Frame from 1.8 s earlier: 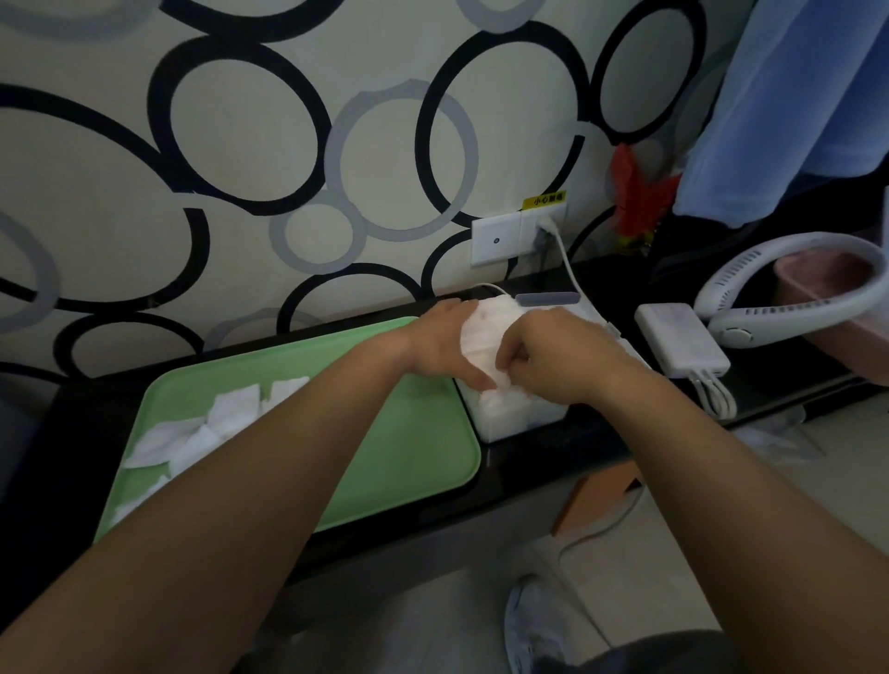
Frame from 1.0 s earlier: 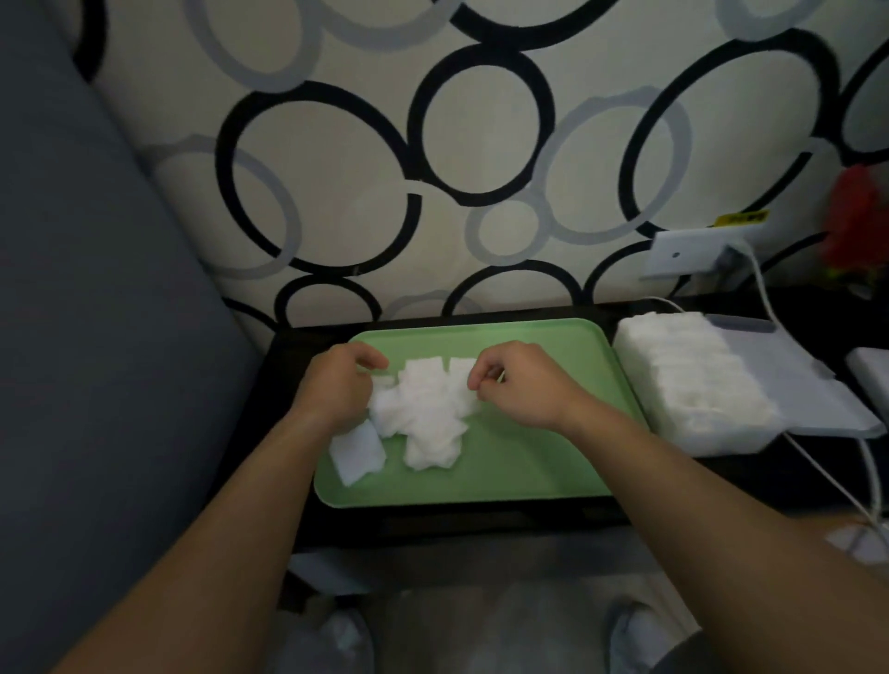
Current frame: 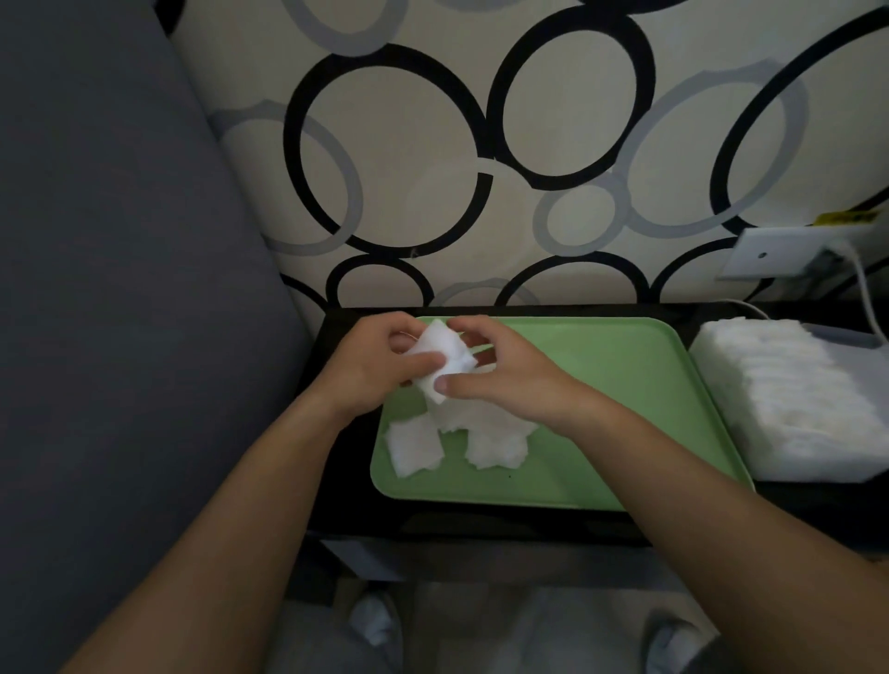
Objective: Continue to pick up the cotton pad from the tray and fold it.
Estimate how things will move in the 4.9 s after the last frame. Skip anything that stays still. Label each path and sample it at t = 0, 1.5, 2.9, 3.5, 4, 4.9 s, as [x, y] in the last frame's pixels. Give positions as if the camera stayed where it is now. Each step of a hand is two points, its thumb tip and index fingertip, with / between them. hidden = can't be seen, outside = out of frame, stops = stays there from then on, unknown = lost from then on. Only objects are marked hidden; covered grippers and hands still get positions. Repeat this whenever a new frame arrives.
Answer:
white cotton pad stack: [433, 356] [460, 347] [373, 348] [391, 344] [459, 356] [445, 336]
white cotton pad: [447, 357] [525, 324] [378, 346] [397, 342] hidden hidden
white cotton pad: [414, 445] [414, 445] [409, 446] [425, 385] [471, 365] [446, 335]
left hand: [441, 360]/[436, 343] [455, 337]/[455, 328] [372, 345]/[369, 329] [394, 348]/[397, 333] [464, 361]/[473, 346] [444, 335]/[446, 325]
right hand: [436, 381]/[443, 329] [534, 317]/[533, 318] [411, 455]/[391, 399] [428, 382]/[428, 379] [469, 365]/[478, 352] [510, 356]/[506, 339]

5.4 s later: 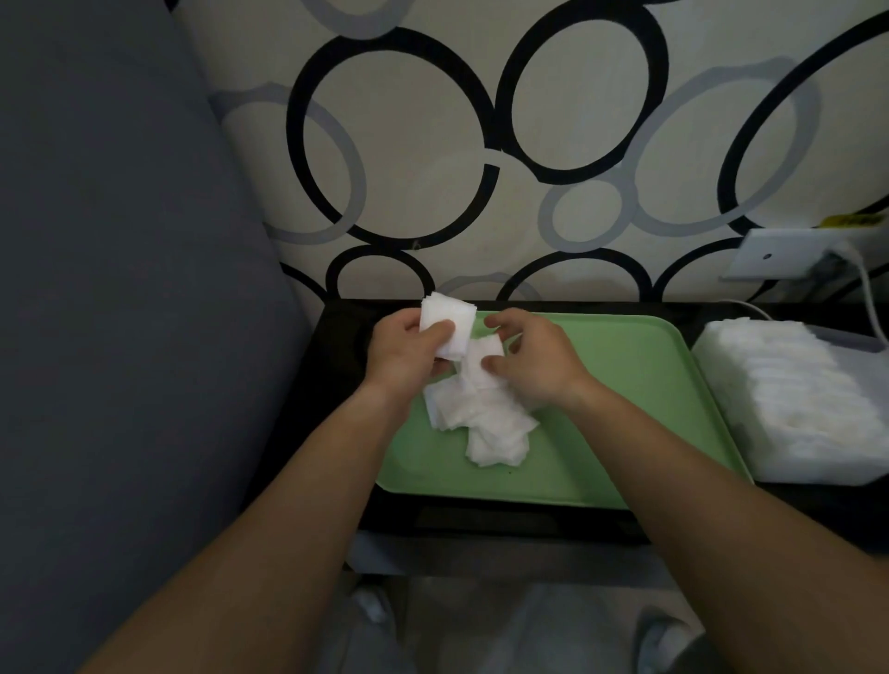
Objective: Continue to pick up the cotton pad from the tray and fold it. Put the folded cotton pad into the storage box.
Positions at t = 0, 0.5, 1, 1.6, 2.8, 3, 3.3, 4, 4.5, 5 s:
white cotton pad stack: [447, 325] [446, 328] [508, 319] [584, 351] outside outside outside outside [848, 435] [847, 447]
white cotton pad: [482, 359] [512, 336] [526, 322] [586, 348] hidden hidden hidden hidden hidden hidden
left hand: [448, 325]/[451, 316] [446, 326]/[446, 318] [512, 315]/[515, 313] [592, 363]/[584, 335] [875, 445]/[825, 346] [868, 441]/[841, 348] [855, 459]/[848, 344] [827, 404]/[800, 346] [822, 412]/[801, 346] [844, 429]/[806, 351]
right hand: [485, 361]/[486, 320] [513, 336]/[512, 327] [525, 317]/[529, 309] [582, 356]/[578, 317] outside outside outside outside [882, 446]/[847, 433] [879, 454]/[842, 436]

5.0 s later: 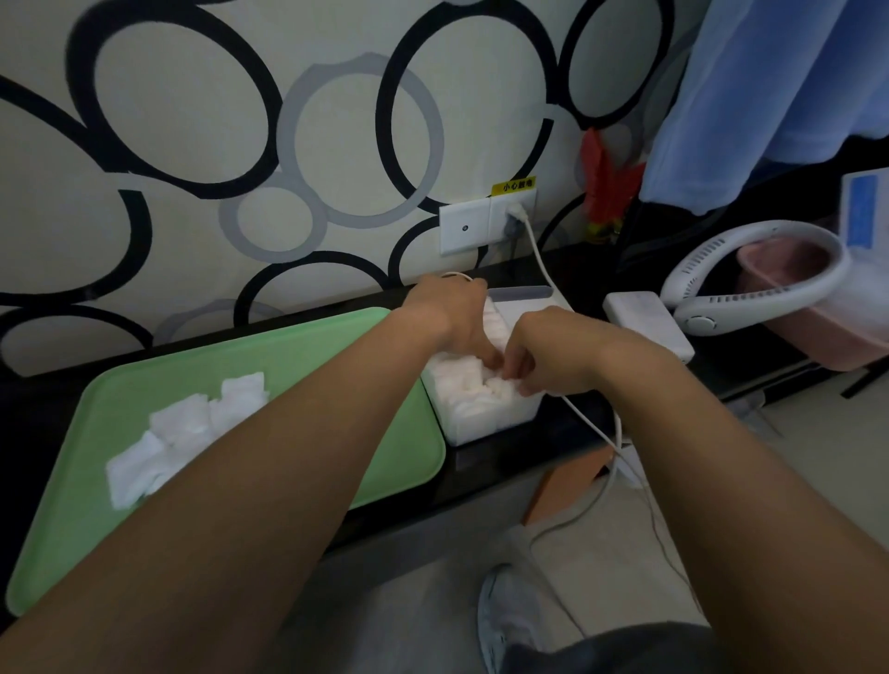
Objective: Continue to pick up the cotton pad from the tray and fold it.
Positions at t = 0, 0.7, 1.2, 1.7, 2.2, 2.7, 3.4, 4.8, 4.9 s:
white cotton pad stack: hidden hidden [165, 430] [142, 447] [121, 435] [155, 379] [179, 388] [60, 404] [53, 405]
left hand: [505, 369]/[480, 308] [298, 356]/[294, 350] [115, 428]/[148, 408] [152, 485]/[141, 436] [139, 443]/[120, 419] [110, 363]/[144, 361] [150, 377]/[185, 369] [38, 410]/[54, 386] [33, 409]/[45, 387]
right hand: [520, 384]/[500, 377] [366, 354]/[345, 367] [250, 415]/[230, 420] [168, 428]/[156, 433] [129, 442]/[126, 426] [174, 366]/[168, 365] [184, 369]/[188, 370] [132, 465]/[98, 417] [132, 463]/[95, 423]

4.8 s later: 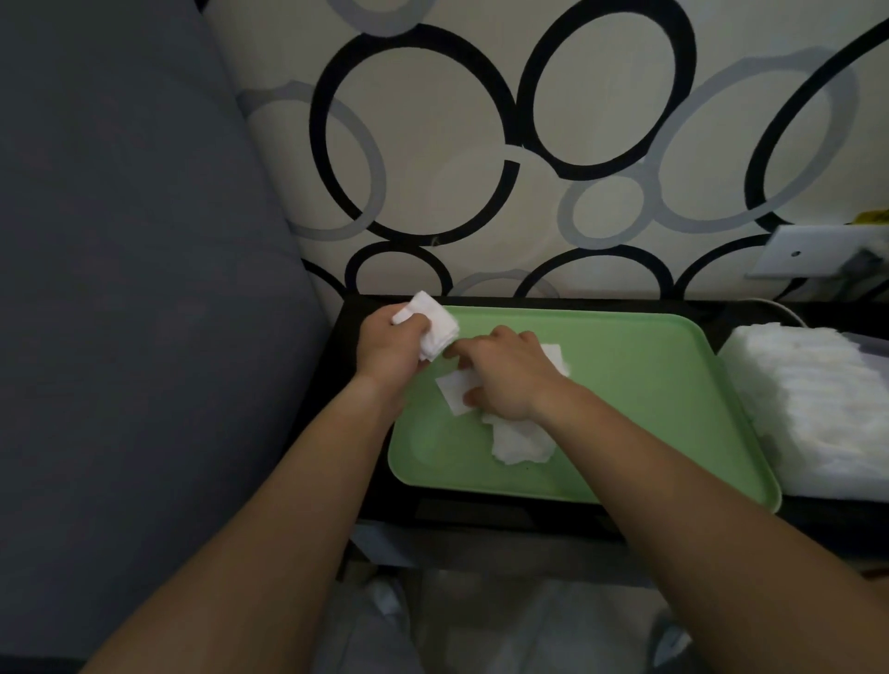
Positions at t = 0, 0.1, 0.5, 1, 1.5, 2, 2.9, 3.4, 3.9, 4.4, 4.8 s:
white cotton pad stack: [428, 325] [425, 324] [427, 324] [427, 325] [514, 350] [535, 337] [484, 327] [492, 330] [503, 339] [535, 339] [536, 338]
white cotton pad: [457, 391] [457, 391] [456, 391] [490, 361] [521, 338] [537, 335] [485, 327] [492, 330] [504, 339] hidden hidden
white cotton pad: [554, 359] [554, 359] [554, 359] [554, 359] [554, 359] [554, 359] [554, 359] [546, 354] [567, 314] [555, 330] [544, 335]
left hand: [423, 326]/[427, 310] [419, 324]/[425, 309] [426, 322]/[433, 312] [424, 326]/[432, 311] [517, 344]/[519, 325] [531, 337]/[540, 322] [476, 321]/[476, 307] [484, 323]/[486, 311] [497, 330]/[498, 317] [541, 327]/[544, 316] [532, 308]/[544, 315]
right hand: [464, 392]/[445, 344] [464, 390]/[442, 348] [467, 396]/[462, 362] [496, 372]/[497, 349] [531, 347]/[545, 313] [543, 341]/[560, 315] [549, 348]/[555, 333] [546, 361]/[545, 334] [571, 300]/[563, 297] [550, 318]/[558, 314] [544, 314]/[558, 325]

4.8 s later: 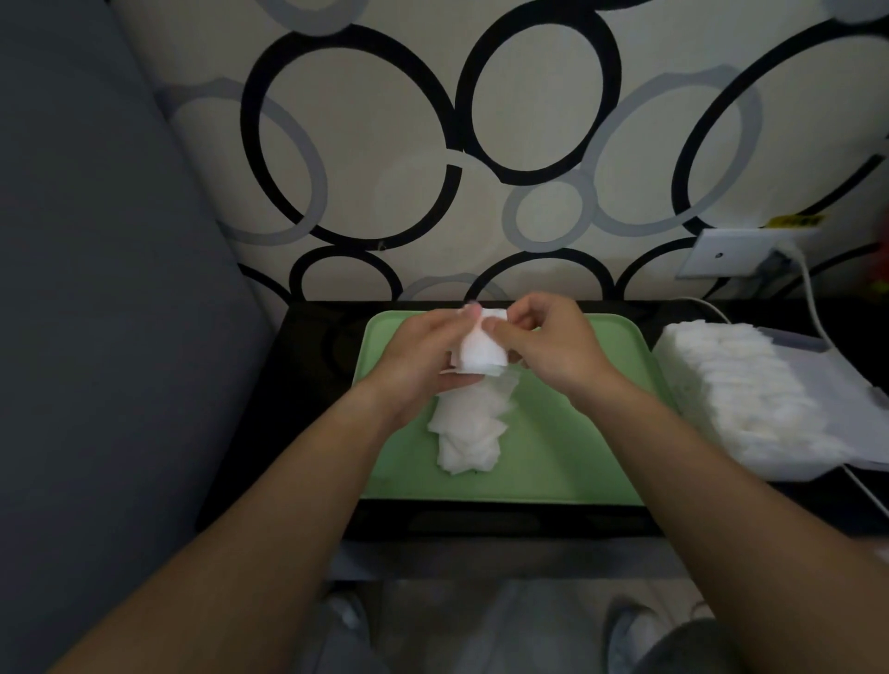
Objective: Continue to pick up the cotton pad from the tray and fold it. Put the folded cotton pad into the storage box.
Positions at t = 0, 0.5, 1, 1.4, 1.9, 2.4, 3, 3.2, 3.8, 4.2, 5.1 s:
white cotton pad stack: [481, 342] [441, 332] [441, 333] [476, 346] [491, 342] [527, 357] [753, 338] [836, 355] [835, 380] [834, 380] [754, 434]
white cotton pad: [483, 339] [441, 332] [441, 333] hidden hidden hidden hidden hidden hidden hidden hidden
white cotton pad: hidden [494, 375] [515, 324] [487, 334] [493, 340] [527, 356] hidden hidden hidden hidden hidden
left hand: [474, 312]/[487, 319] [438, 328]/[435, 312] [439, 330]/[434, 315] [479, 335]/[487, 322] [486, 333]/[497, 321] [522, 369]/[522, 336] [663, 382]/[653, 367] [792, 449]/[742, 373] [758, 451]/[723, 337] [734, 450]/[744, 321] [729, 425]/[721, 320]
right hand: [487, 317]/[501, 328] [497, 390]/[516, 391] [515, 330]/[512, 310] [493, 341]/[495, 320] [497, 350]/[512, 321] [530, 356]/[521, 318] [744, 334]/[731, 326] [821, 346]/[816, 333] [826, 371]/[817, 353] [823, 376]/[815, 357] [762, 433]/[746, 423]

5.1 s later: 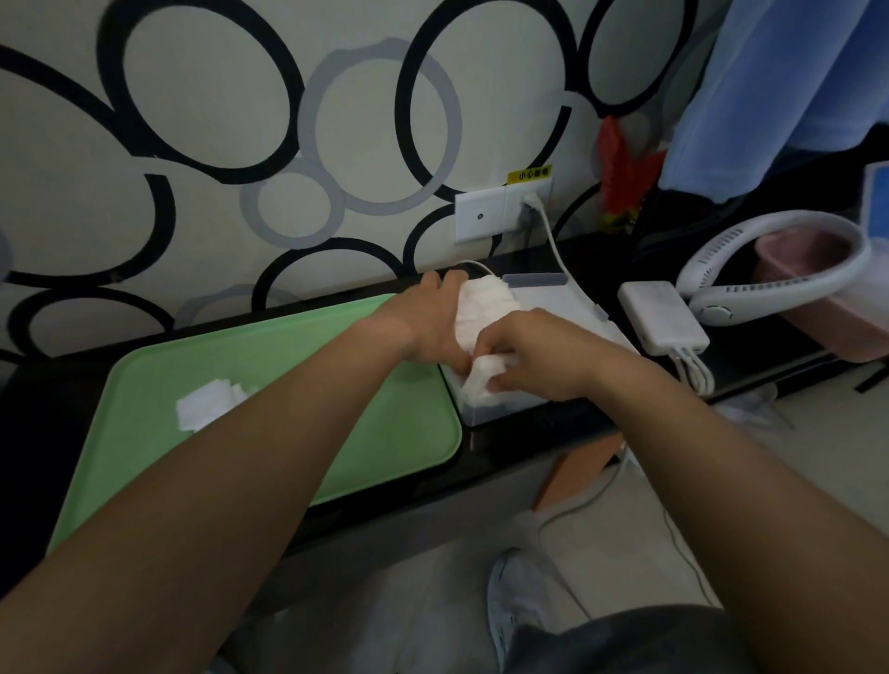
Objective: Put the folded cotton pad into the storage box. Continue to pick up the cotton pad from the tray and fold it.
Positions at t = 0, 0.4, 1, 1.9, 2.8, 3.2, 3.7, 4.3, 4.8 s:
white cotton pad: hidden hidden hidden [216, 403] [199, 388] [194, 380] [162, 381] [180, 387] [184, 377]
white cotton pad: hidden hidden hidden hidden hidden hidden [260, 396] [233, 419] [243, 370]
left hand: [477, 374]/[463, 279] [480, 366]/[462, 279] [479, 381]/[465, 284] [171, 412]/[189, 387] [200, 403]/[176, 380] [184, 378]/[174, 364] [151, 370]/[145, 359] [172, 376]/[177, 368] [170, 367]/[176, 361]
right hand: [491, 376]/[480, 370] [473, 384]/[471, 363] [488, 385]/[473, 385] [278, 388]/[261, 396] [209, 400]/[203, 359] [220, 389]/[218, 362] [278, 392]/[273, 383] [227, 443]/[265, 423] [243, 370]/[236, 365]

